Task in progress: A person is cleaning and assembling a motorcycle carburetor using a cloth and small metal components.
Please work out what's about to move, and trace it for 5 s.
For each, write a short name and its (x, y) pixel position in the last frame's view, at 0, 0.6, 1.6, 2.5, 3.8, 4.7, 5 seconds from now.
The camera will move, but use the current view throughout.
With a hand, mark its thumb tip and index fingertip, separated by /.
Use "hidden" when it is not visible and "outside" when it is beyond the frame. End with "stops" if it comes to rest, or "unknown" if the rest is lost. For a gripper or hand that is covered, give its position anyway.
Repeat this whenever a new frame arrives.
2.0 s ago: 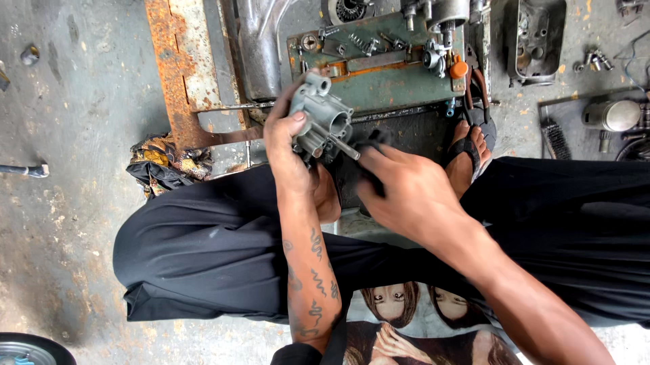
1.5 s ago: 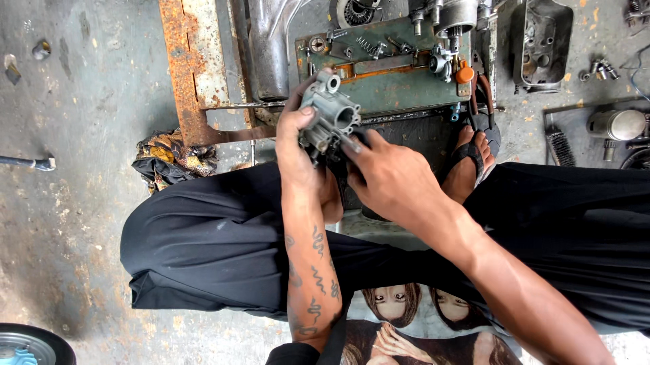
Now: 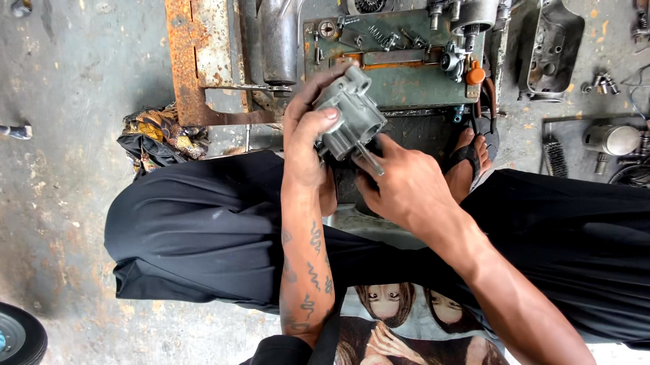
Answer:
gray metal carburetor body: (347, 117) (325, 108) (346, 119) (360, 109) (354, 112) (322, 118) (338, 124)
black cleaning cloth: (368, 166) (375, 140) (392, 198) (378, 161) (365, 160) (382, 149) (373, 154)
left hand: (335, 117)/(352, 68) (302, 99)/(332, 56) (324, 123)/(338, 69) (352, 95)/(356, 74) (319, 113)/(356, 68) (300, 97)/(325, 89) (309, 104)/(345, 96)
right hand: (363, 174)/(356, 158) (373, 167)/(371, 140) (407, 177)/(370, 129) (377, 162)/(371, 145) (346, 164)/(354, 154) (392, 168)/(396, 155) (378, 169)/(374, 153)

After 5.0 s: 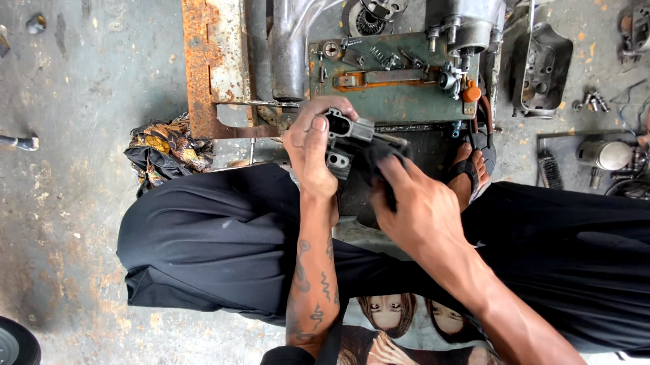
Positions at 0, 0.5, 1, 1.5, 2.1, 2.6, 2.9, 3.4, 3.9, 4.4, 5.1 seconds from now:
gray metal carburetor body: (344, 140) (335, 135) (339, 147) (355, 155) (346, 158) (327, 143) (329, 137) (342, 140) (340, 145) (342, 148) (338, 159)
black cleaning cloth: (376, 168) (365, 181) (369, 186) (373, 186) (372, 190) (392, 184) (363, 167) (377, 181) (368, 183) (368, 179) (339, 191)
left hand: (318, 122)/(350, 114) (283, 118)/(338, 109) (294, 177)/(344, 129) (332, 178)/(360, 134) (299, 189)/(352, 139) (263, 158)/(318, 122) (253, 140)/(324, 117) (283, 130)/(341, 114) (289, 169)/(338, 134) (279, 156)/(344, 130) (256, 161)/(339, 136)
right hand: (381, 182)/(377, 167) (370, 201)/(369, 197) (365, 193)/(367, 206) (376, 198)/(377, 198) (370, 201)/(360, 180) (394, 208)/(401, 192) (348, 188)/(350, 173) (374, 198)/(373, 184) (374, 199)/(371, 213) (376, 190)/(371, 199) (325, 222)/(331, 208)

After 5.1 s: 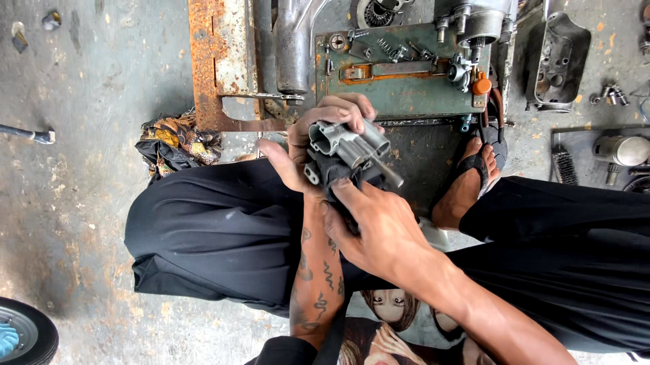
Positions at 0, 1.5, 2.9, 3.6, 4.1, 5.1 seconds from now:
gray metal carburetor body: (343, 149) (354, 126) (354, 131) (347, 131) (333, 113) (344, 103)
black cleaning cloth: (345, 182) (392, 150) (373, 184) (380, 184) (373, 162) (388, 142)
left hand: (262, 150)/(345, 125) (293, 90)/(352, 91) (309, 117)/(341, 100) (277, 125)/(325, 98) (270, 91)/(309, 79) (310, 94)/(311, 72)
right hand: (330, 213)/(337, 199) (355, 169)/(385, 140) (369, 189)/(367, 208) (367, 197)/(379, 208) (352, 178)/(365, 188) (373, 154)/(379, 159)

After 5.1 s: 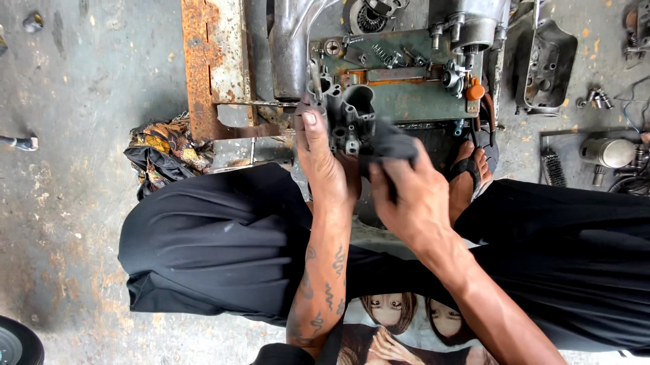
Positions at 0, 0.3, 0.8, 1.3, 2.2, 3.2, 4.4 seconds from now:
gray metal carburetor body: (344, 115) (339, 112) (327, 116) (334, 119) (351, 115) (349, 108) (365, 115)
black cleaning cloth: (388, 152) (377, 162) (387, 168) (374, 175) (399, 151) (388, 160) (388, 172)
left hand: (310, 106)/(310, 83) (303, 103)/(314, 83) (279, 103)/(320, 91) (286, 101)/(344, 97) (309, 120)/(335, 91) (314, 110)/(337, 91) (313, 120)/(330, 90)
right hand: (374, 165)/(379, 169) (372, 184)/(373, 183) (382, 183)/(385, 187) (359, 185)/(357, 186) (367, 146)/(379, 147) (391, 133)/(387, 151) (394, 136)/(387, 144)

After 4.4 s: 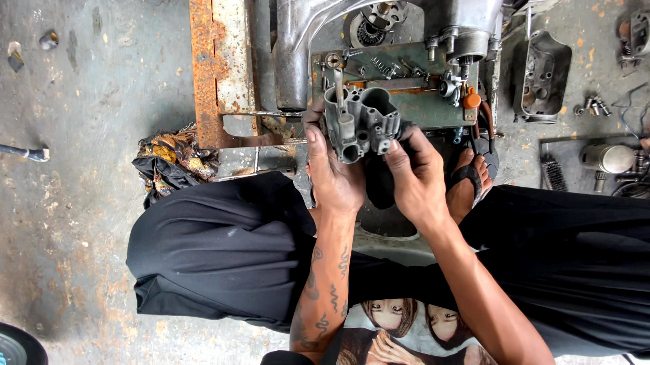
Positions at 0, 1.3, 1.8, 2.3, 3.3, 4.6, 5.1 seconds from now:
gray metal carburetor body: (361, 122) (357, 126) (355, 118) (351, 119) (357, 126) (314, 130) (334, 114)
black cleaning cloth: (384, 176) (405, 129) (419, 143) (414, 153) (400, 150) (383, 181) (358, 162)
left hand: (311, 127)/(327, 99) (328, 114)/(350, 108) (328, 107)/(362, 104) (328, 112)/(367, 104) (329, 119)/(351, 110) (282, 135)/(296, 117) (300, 112)/(337, 96)
right hand: (389, 142)/(383, 150) (392, 116)/(406, 121) (440, 112)/(435, 113) (427, 123)/(426, 131) (401, 136)/(396, 145) (402, 162)/(385, 176) (352, 172)/(354, 175)

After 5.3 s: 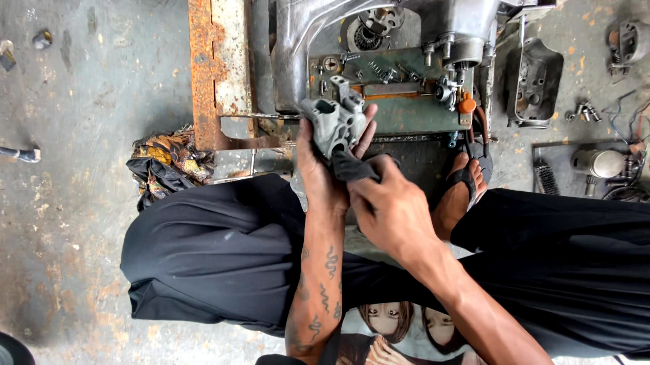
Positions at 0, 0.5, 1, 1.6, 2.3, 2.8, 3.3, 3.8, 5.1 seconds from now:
gray metal carburetor body: (336, 120) (350, 141) (358, 139) (368, 169) (367, 164) (355, 162) (341, 159) (332, 148) (333, 152)
black cleaning cloth: (355, 169) (392, 179) (412, 185) (405, 163) (433, 170) (397, 181) (383, 185) (395, 193) (395, 195)
left hand: (304, 118)/(337, 98) (336, 137)/(333, 120) (366, 157)/(345, 129) (410, 209)/(341, 170) (398, 209)/(324, 150) (256, 178)/(313, 131) (283, 152)/(326, 132) (287, 141)/(317, 127) (303, 152)/(323, 139)
right hand: (353, 193)/(354, 193) (389, 173)/(380, 168) (440, 147)/(425, 176) (412, 175)/(405, 195) (469, 146)/(459, 181) (397, 149)/(394, 168) (391, 156)/(382, 174) (376, 229)/(385, 171) (389, 166)/(387, 168)

